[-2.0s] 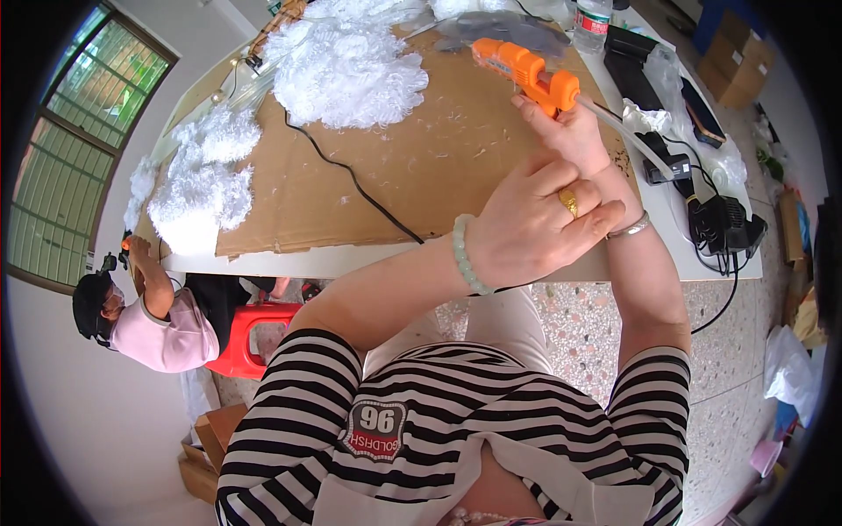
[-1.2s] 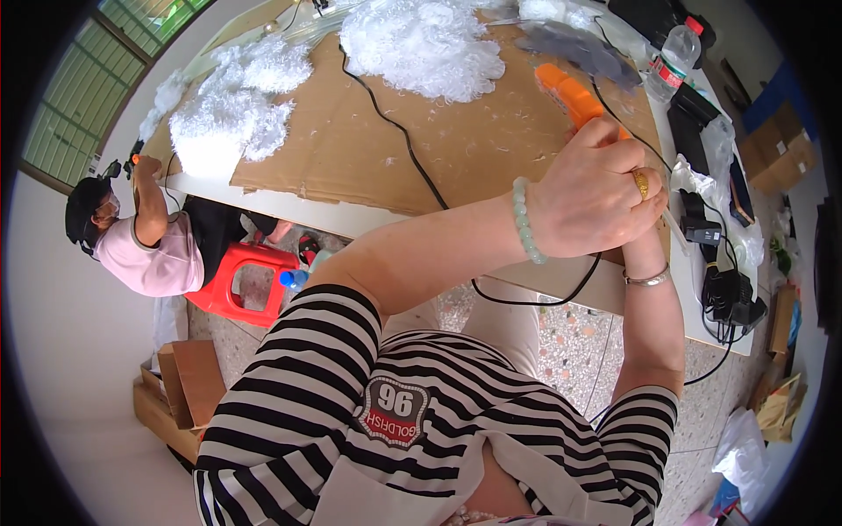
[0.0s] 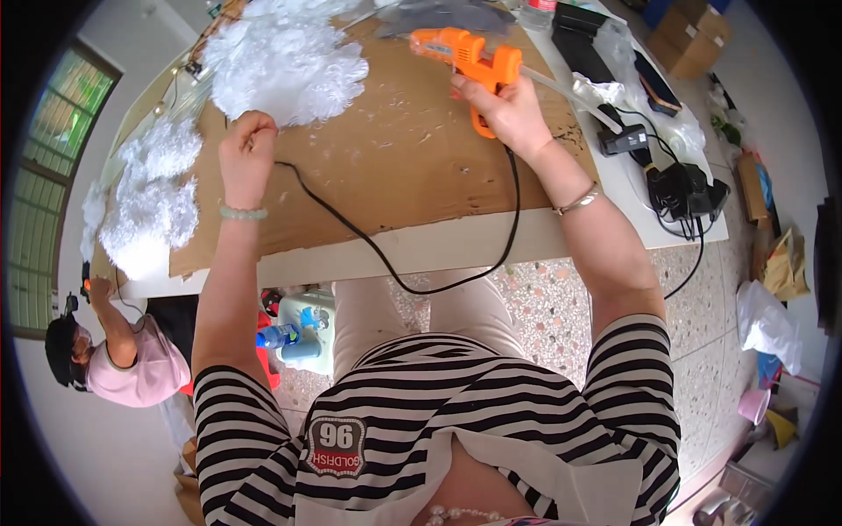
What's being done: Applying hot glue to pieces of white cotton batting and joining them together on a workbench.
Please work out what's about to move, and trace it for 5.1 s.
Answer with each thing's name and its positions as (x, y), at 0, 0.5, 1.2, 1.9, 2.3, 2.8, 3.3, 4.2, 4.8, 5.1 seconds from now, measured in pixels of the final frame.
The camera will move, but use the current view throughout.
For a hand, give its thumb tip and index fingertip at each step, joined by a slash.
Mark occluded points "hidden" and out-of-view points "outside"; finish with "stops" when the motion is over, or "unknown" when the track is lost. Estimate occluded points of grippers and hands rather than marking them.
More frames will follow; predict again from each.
orange hot glue gun: (474, 59) (490, 49) (496, 53) (501, 49) (505, 47) (524, 41) (532, 47) (516, 47) (514, 48) (543, 40)
white wing-shaped batting piece: hidden hidden hidden hidden hidden (342, 65) (384, 139) (379, 149) (369, 151) (384, 152)
left hand: (264, 131)/(272, 131) (284, 132)/(294, 139) (314, 128)/(323, 127) (281, 84)/(284, 74) (268, 26)/(271, 22) (340, 18)/(349, 6) (331, 155)/(349, 135) (386, 170)/(380, 156) (423, 164)/(429, 150) (398, 156)/(402, 114)
right hand: (461, 84)/(457, 73) (474, 64)/(464, 62) (486, 64)/(473, 59) unknown

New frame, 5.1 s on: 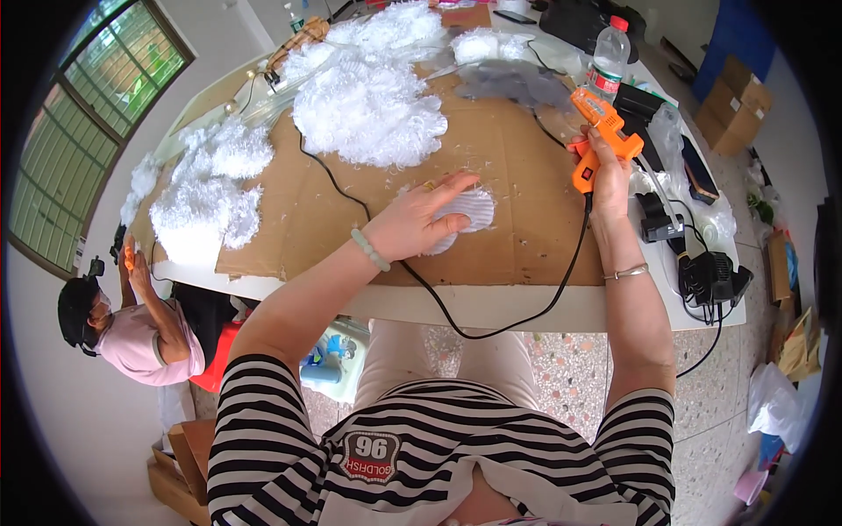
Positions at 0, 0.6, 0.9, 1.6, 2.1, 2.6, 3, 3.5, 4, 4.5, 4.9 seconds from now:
orange hot glue gun: (603, 128) (594, 133) stops
translucent plastic piece: hidden hidden (495, 91) (464, 97) (457, 80) (414, 169) (435, 211) (431, 206) (436, 207) stops
left hand: (463, 219)/(473, 181) (467, 75)/(462, 79) (488, 84)/(471, 84) (444, 92)/(441, 82) (425, 68)/(425, 66) (375, 187)/(383, 174) (397, 232)/(408, 220) (390, 183)/(399, 174) (403, 190)/(410, 186) (403, 200)/(407, 190) (404, 203)/(409, 190)
right hand: (592, 131)/(583, 128) (583, 134)/(575, 133) (580, 136)/(573, 136) (573, 137)/(566, 137) (578, 137)/(571, 137) (583, 138)/(576, 135) (580, 139)/(573, 136) stops

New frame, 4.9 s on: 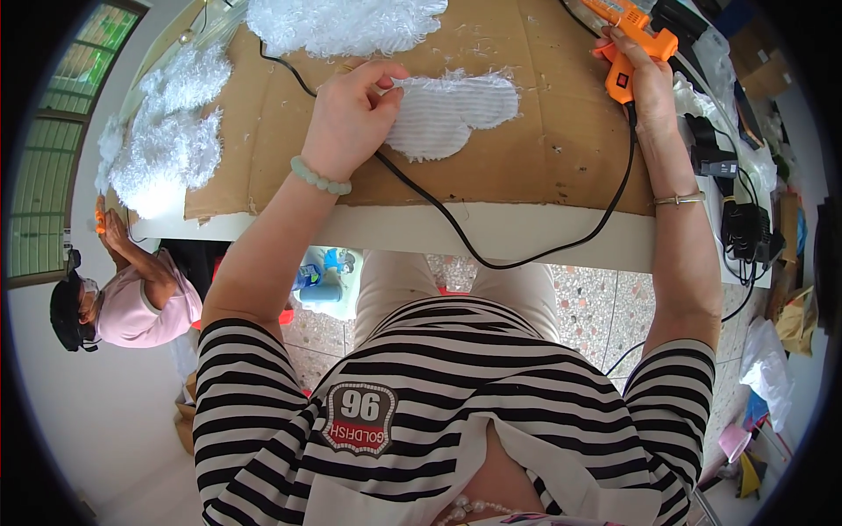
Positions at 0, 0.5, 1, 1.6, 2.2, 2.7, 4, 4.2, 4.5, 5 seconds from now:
orange hot glue gun: (634, 33) (627, 30) (516, 34) (516, 46) (576, 21) (552, 31) (527, 51) (526, 51) (525, 51) (415, 60)
left hand: (394, 94)/(400, 77) (396, 85)/(403, 71) (401, 87)/(406, 70) (367, 124)/(373, 107) (435, 166)/(430, 137) (457, 160)/(437, 136) (447, 165)/(466, 118) (449, 167)/(467, 117) (447, 165)/(464, 116) (456, 153)/(457, 99)
right hand: (621, 35)/(608, 29) (611, 33)/(596, 24) (510, 49)/(491, 50) (508, 67)/(491, 66) (563, 39)/(535, 29) (541, 47)/(524, 42) (515, 70)/(500, 61) (515, 71)/(501, 62) (513, 72)/(498, 64) (415, 103)/(409, 68)

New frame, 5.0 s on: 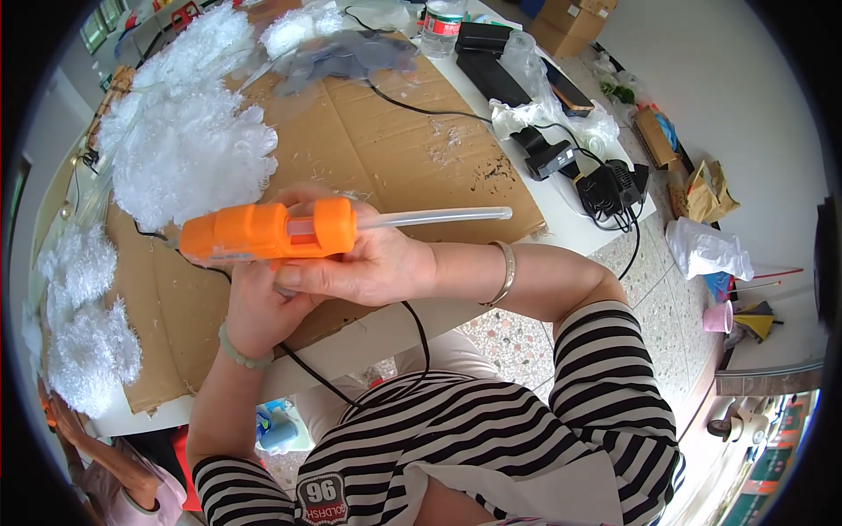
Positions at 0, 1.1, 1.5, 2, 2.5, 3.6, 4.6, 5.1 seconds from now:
orange hot glue gun: (270, 233) (211, 216) (198, 239) (209, 231) (218, 201) (213, 184) (205, 178) (173, 160)
black case: (483, 36) (487, 33) (483, 38) outside outside (263, 51) (233, 58) (233, 58)
left hand: (331, 283)/(313, 238) (252, 263)/(254, 229) (239, 281)/(241, 242) (248, 273)/(254, 242) (263, 253)/(260, 219) (246, 242)/(251, 216) (244, 228)/(251, 207) (212, 202)/(235, 188)
right hand: (285, 272)/(267, 241) (506, 34)/(500, 16) (494, 44)/(469, 23) (533, 11)/outside outside (288, 39)/(250, 34) (339, 56)/(326, 47) (311, 146)/(285, 164)

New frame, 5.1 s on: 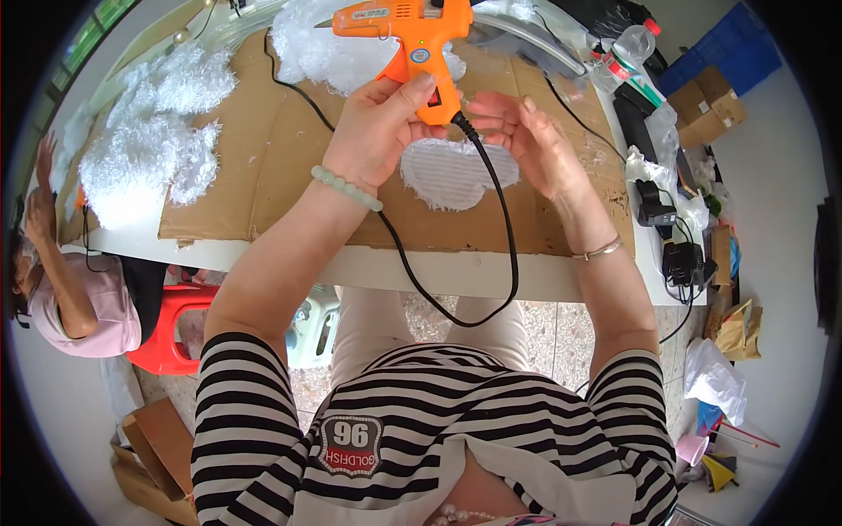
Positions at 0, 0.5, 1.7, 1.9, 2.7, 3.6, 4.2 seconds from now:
orange hot glue gun: (410, 26) (546, 97) (589, 127) (603, 127) (588, 183) (568, 143) (545, 143)
white wing-shaped batting piece: (457, 172) (457, 172) (457, 172) (457, 172) (457, 172) (457, 172) (478, 173)
left hand: (429, 80)/(443, 85) (523, 143)/(513, 166) (449, 135)/(438, 125) (476, 177)/(464, 160) (489, 242)/(484, 211) (458, 166)/(467, 162) (462, 189)/(464, 173)
right hand: (531, 97)/(480, 97) (551, 105)/(492, 105) (585, 135)/(548, 132) (597, 139)/(564, 131) (580, 207)/(571, 195) (572, 153)/(540, 161) (545, 151)/(519, 158)

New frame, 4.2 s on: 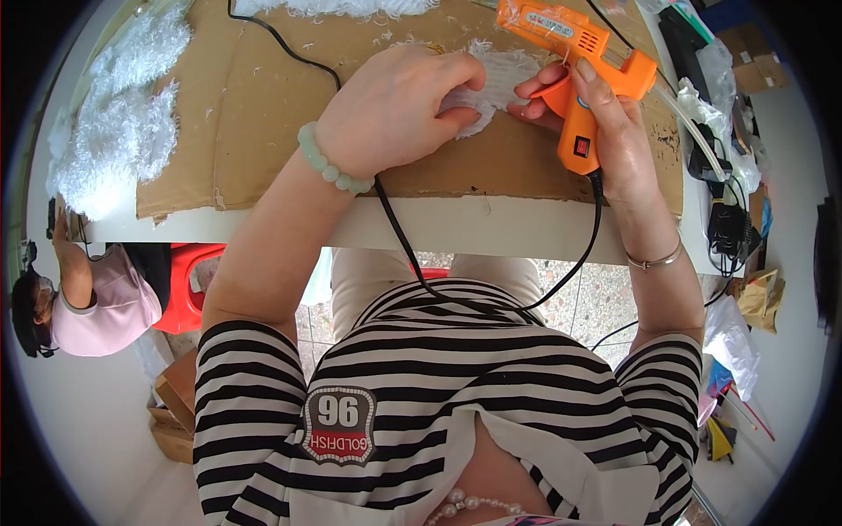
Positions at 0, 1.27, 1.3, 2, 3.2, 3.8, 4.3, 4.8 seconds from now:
orange hot glue gun: (581, 51) (632, 94) (627, 95) (608, 93) (561, 72) (556, 71) (535, 59) (516, 52)
white wing-shaped batting piece: (488, 87) (487, 77) (487, 76) (465, 74) (447, 73) (442, 74) (437, 75) (433, 71)
left hand: (467, 108)/(468, 88) (481, 116)/(459, 106) (484, 117)/(461, 108) (491, 137)/(473, 120) (464, 145)/(459, 138) (468, 144)/(461, 139) (474, 144)/(472, 133) (476, 142)/(471, 135)
right hand: (583, 62)/(545, 69) (632, 114)/(609, 112) (627, 117)/(607, 116) (598, 116)/(594, 111) (553, 106)/(557, 93) (551, 106)/(558, 93) (531, 98)/(544, 86) (515, 89)/(531, 77)

